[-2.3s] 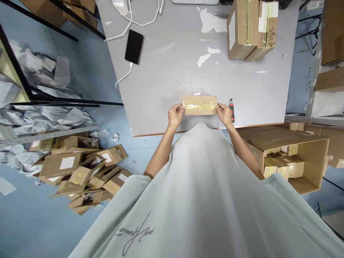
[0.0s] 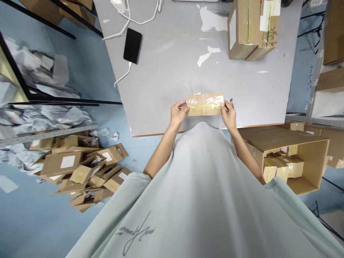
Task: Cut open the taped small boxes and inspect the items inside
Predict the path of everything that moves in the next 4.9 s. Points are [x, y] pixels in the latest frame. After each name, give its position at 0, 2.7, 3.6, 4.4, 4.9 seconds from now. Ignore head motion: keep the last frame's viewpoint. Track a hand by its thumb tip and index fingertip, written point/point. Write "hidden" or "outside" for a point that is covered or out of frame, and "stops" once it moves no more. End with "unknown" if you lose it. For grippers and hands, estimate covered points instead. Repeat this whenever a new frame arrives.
red and black utility knife: [232, 103] [232, 103] [230, 96] [196, 104] [194, 105]
larger cardboard box with white side label: [243, 28] hidden [258, 28] stops
cardboard box with black handwriting: [268, 31] [284, 32] stops
right hand: [221, 104]/[218, 99] [260, 64]/[264, 63] [229, 100]/[227, 99] [192, 106]/[198, 105] [189, 107]/[196, 106]

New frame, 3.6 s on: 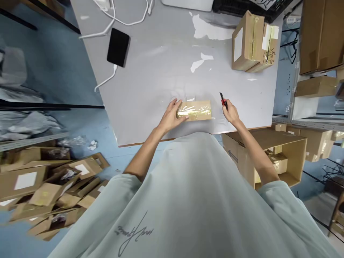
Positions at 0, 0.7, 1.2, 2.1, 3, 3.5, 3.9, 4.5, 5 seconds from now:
small taped cardboard box: [195, 110] [195, 111] [195, 112] [198, 111] [191, 111] [185, 109] [201, 106] [200, 112] [202, 111]
red and black utility knife: [224, 102] [190, 111] [187, 112] [222, 111] [218, 109] [212, 116] [217, 112] [209, 117] [191, 119]
left hand: [189, 118]/[182, 100] [186, 121]/[184, 103] [187, 122]/[184, 103] [187, 120]/[184, 102] [186, 119]/[178, 101] [174, 120]/[165, 102] [190, 120]/[186, 106] [185, 108]/[187, 107] [187, 109]/[188, 108]
right hand: [224, 107]/[222, 105] [188, 113]/[193, 112] [185, 114]/[191, 112] [212, 111]/[214, 111] [217, 111]/[217, 111] [210, 107]/[206, 114] [214, 111]/[212, 113] [205, 118]/[206, 119] [190, 120]/[192, 121]

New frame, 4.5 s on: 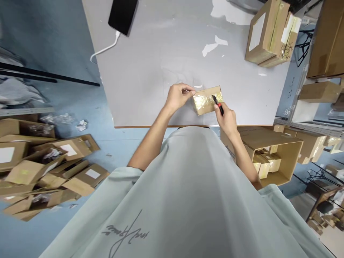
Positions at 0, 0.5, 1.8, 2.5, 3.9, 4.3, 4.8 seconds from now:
red and black utility knife: [219, 105] [200, 105] [197, 102] [197, 103] [196, 114] [204, 116] [200, 111]
left hand: [193, 93]/[196, 92] [195, 95]/[196, 94] [196, 93]/[196, 93] [193, 93]/[195, 93] [194, 94]/[195, 96] [194, 98]/[195, 99] [194, 101]/[196, 101]
right hand: [215, 105]/[214, 107] [198, 106]/[199, 108] [197, 105]/[198, 107] [197, 105]/[197, 107] [201, 120]/[199, 121] [206, 119]/[205, 120] [202, 112]/[201, 114]

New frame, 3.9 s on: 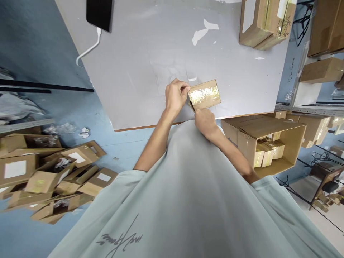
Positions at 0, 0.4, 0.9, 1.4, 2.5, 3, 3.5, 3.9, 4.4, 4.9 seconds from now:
small taped cardboard box: [204, 95] [207, 95] [207, 94] [208, 95] [210, 94] [208, 95] [209, 96] [209, 96] [197, 97] [200, 93]
red and black utility knife: [193, 108] [201, 109] [197, 104] [195, 104] [225, 99] [222, 98] [222, 97] [224, 108] [216, 105] [222, 103]
left hand: [189, 88]/[190, 89] [190, 92]/[191, 92] [189, 94]/[192, 94] [193, 92]/[193, 95] [217, 109]/[218, 95] [216, 107]/[218, 95] [217, 107]/[219, 96] [215, 110]/[218, 96] [194, 114]/[192, 97] [189, 106]/[185, 96]
right hand: [199, 114]/[197, 115] [203, 112]/[204, 113] [199, 106]/[199, 107] [197, 106]/[194, 107] [226, 101]/[221, 99] [223, 99]/[220, 99] [224, 101]/[221, 101] [225, 111]/[223, 110] [213, 96]/[214, 102] [221, 98]/[219, 103]

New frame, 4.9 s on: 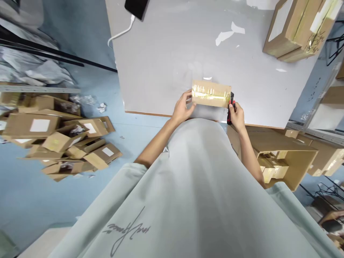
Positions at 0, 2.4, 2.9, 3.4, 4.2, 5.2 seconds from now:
small taped cardboard box: [211, 94] [213, 93] [216, 95] [215, 98] [217, 100] [221, 93]
red and black utility knife: [231, 108] hidden [221, 99] [231, 102] [250, 110] [236, 99]
left hand: [197, 104]/[196, 93] [197, 101]/[196, 89] [200, 102]/[200, 91] [204, 100]/[200, 92] [208, 100]/[201, 92] unknown

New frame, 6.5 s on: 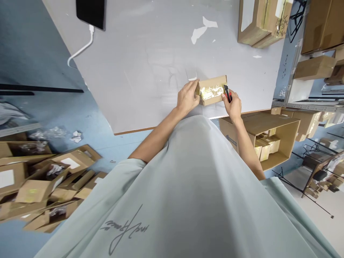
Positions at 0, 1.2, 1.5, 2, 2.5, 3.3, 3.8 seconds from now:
red and black utility knife: [228, 94] [204, 100] [202, 95] [202, 102] [203, 115] [230, 95] [226, 93]
left hand: [200, 95]/[202, 78] [201, 87]/[200, 85] [202, 84]/[200, 84] [201, 85]/[200, 87] [200, 86]/[199, 87] [224, 100]/[221, 88] [221, 102]/[218, 88]
right hand: [222, 92]/[225, 89] [205, 103]/[204, 102] [201, 99]/[200, 101] [201, 99]/[199, 102] [205, 115]/[203, 116] [231, 96]/[225, 94] [226, 93]/[223, 92]

